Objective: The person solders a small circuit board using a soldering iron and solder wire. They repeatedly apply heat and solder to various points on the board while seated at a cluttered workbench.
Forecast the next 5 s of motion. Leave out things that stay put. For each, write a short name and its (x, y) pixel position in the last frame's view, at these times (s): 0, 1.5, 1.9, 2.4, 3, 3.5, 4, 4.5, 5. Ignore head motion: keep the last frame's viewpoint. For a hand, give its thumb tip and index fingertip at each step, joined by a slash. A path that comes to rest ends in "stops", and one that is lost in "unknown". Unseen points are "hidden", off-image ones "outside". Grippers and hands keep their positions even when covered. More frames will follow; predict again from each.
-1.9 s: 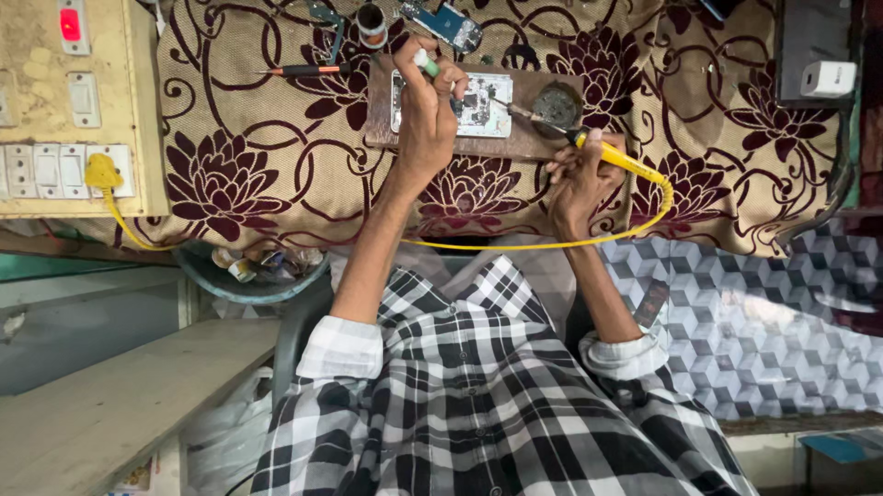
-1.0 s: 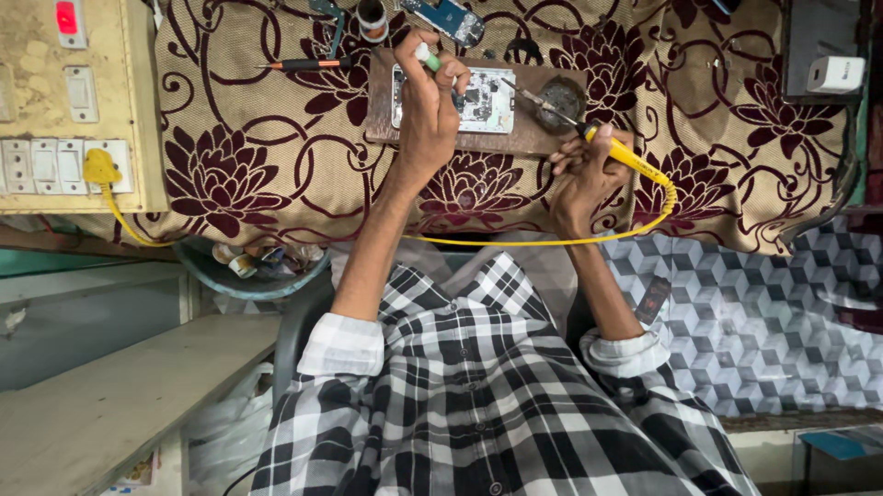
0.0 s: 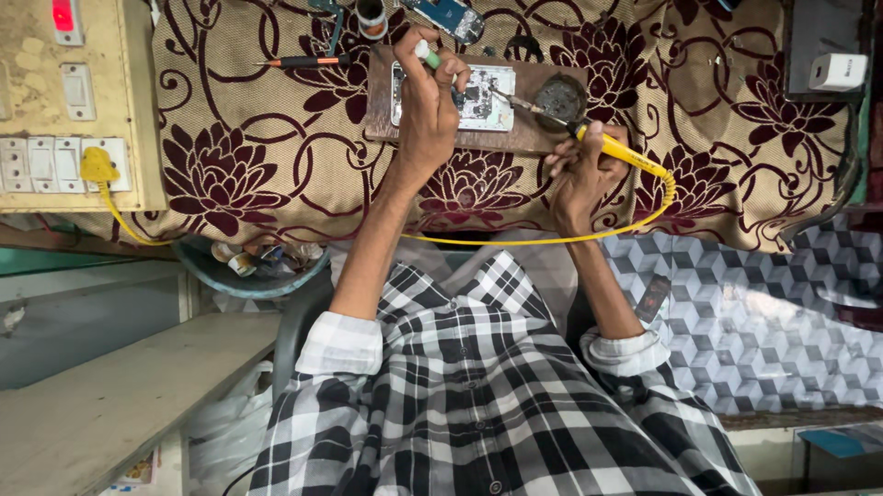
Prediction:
yellow soldering iron: (584, 132) (585, 136) (588, 137) (583, 138) (616, 138) (692, 137) (684, 148) (606, 151) (590, 156)
green and white pen-shaped tool: (433, 59) (430, 57) (432, 60) (433, 58) (437, 46) (563, 84) (527, 101) (500, 82) (506, 99)
round dark metal tin: (559, 101) (559, 101) (559, 101) (559, 101) (559, 101) (573, 107) (519, 58) (529, 73) (532, 78)
left hand: (446, 60)/(441, 40) (443, 58)/(440, 36) (445, 60)/(441, 37) (447, 63)/(442, 40) (458, 41)/(451, 8) (564, 139)/(548, 91) (522, 67)/(538, 38) (534, 106)/(513, 40) (528, 106)/(518, 53)
right hand: (601, 128)/(590, 129) (601, 130)/(596, 136) (605, 133)/(597, 136) (598, 131)/(589, 138) (636, 137)/(611, 142) (714, 146)/(691, 144) (710, 150)/(692, 148) (614, 150)/(616, 141) (597, 151)/(594, 147)

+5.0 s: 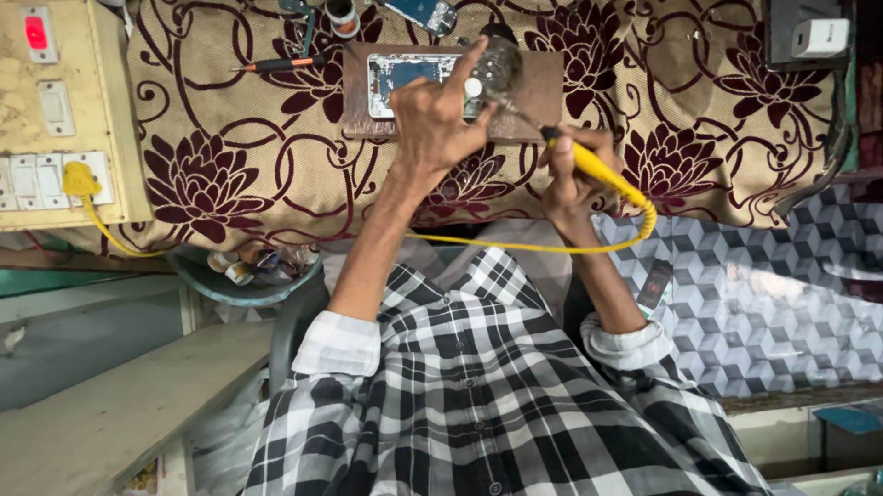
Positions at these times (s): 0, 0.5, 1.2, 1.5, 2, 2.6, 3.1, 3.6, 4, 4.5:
yellow soldering iron: (559, 142) (561, 143) (570, 141) (576, 142) (571, 146) (580, 145) (562, 154) (555, 160) (567, 146) (635, 132)
green and white pen-shaped tool: (472, 90) (474, 95) (504, 114) (494, 104) (490, 105) (498, 110) (483, 121) (488, 116) (486, 115) (495, 82)
round dark metal tin: (497, 66) (491, 64) (503, 71) (507, 66) (506, 69) (517, 80) (497, 85) (502, 84) (499, 88) (514, 98)
left hand: (496, 95)/(478, 41) (489, 93)/(470, 44) (494, 84)/(501, 50) (483, 90)/(490, 44) (488, 99)/(487, 46) (523, 110)/(496, 59) (499, 115)/(478, 63) (502, 116)/(483, 68) (497, 119)/(478, 70) (536, 126)/(481, 74)
right hand: (564, 137)/(563, 132) (563, 137)/(569, 137) (569, 137)/(577, 139) (576, 138)/(584, 140) (571, 143)/(580, 147) (586, 141)/(591, 135) (563, 144)/(569, 153) (557, 157)/(564, 156) (564, 140)/(572, 146) (659, 125)/(624, 147)

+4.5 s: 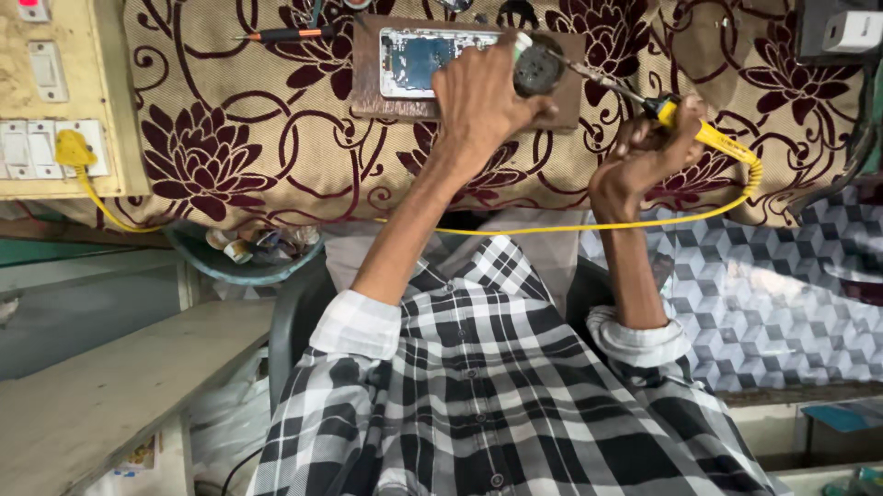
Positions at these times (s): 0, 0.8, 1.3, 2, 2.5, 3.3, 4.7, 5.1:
yellow soldering iron: (668, 113) (618, 106) (593, 110) (582, 111) (582, 112) (571, 109) stops
green and white pen-shaped tool: (519, 50) (462, 33) (420, 20) (402, 7) (409, 7) (402, 8) (417, 27) (419, 31)
left hand: (560, 101)/(504, 41) (409, 4)/(423, 8) (403, 4)/(428, 14) (410, 15)/outside (412, 8)/outside (407, 4)/outside (408, 17)/outside (407, 19)/(425, 29)
right hand: (695, 107)/(653, 129) (641, 98)/(602, 114) (615, 102)/(593, 114) (606, 98)/(595, 111) (605, 98)/(593, 115) (592, 97)/(584, 108) stops

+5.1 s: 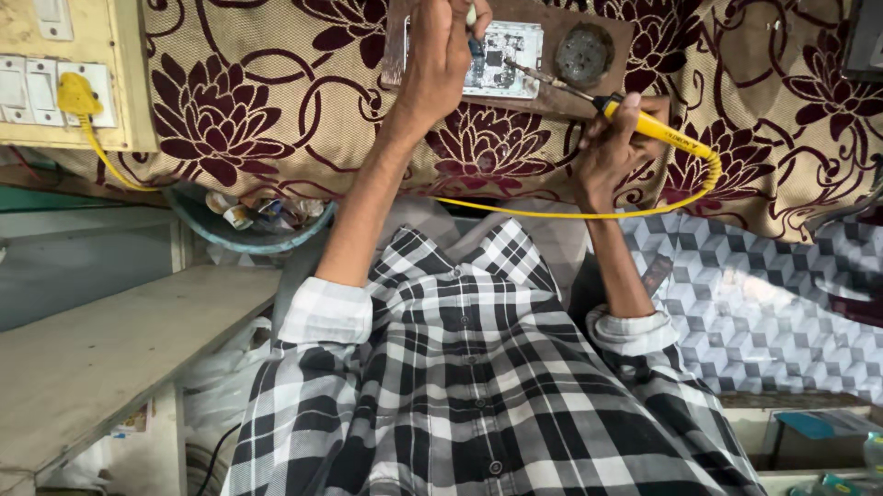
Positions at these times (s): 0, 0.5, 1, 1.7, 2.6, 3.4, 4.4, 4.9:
yellow soldering iron: (613, 110) (610, 104) (605, 106) (606, 97) (603, 112) (594, 115) (605, 112) (632, 111)
left hand: outside/(475, 11) (470, 5)/(481, 14) (464, 2)/(478, 5) outside/(476, 3) outside outside (457, 0)/(473, 8) outside
right hand: (638, 97)/(628, 109) (630, 97)/(622, 110) (626, 92)/(619, 108) (625, 86)/(612, 99) (622, 104)/(610, 115) (610, 112)/(603, 120) (627, 103)/(613, 116) (656, 100)/(629, 107)

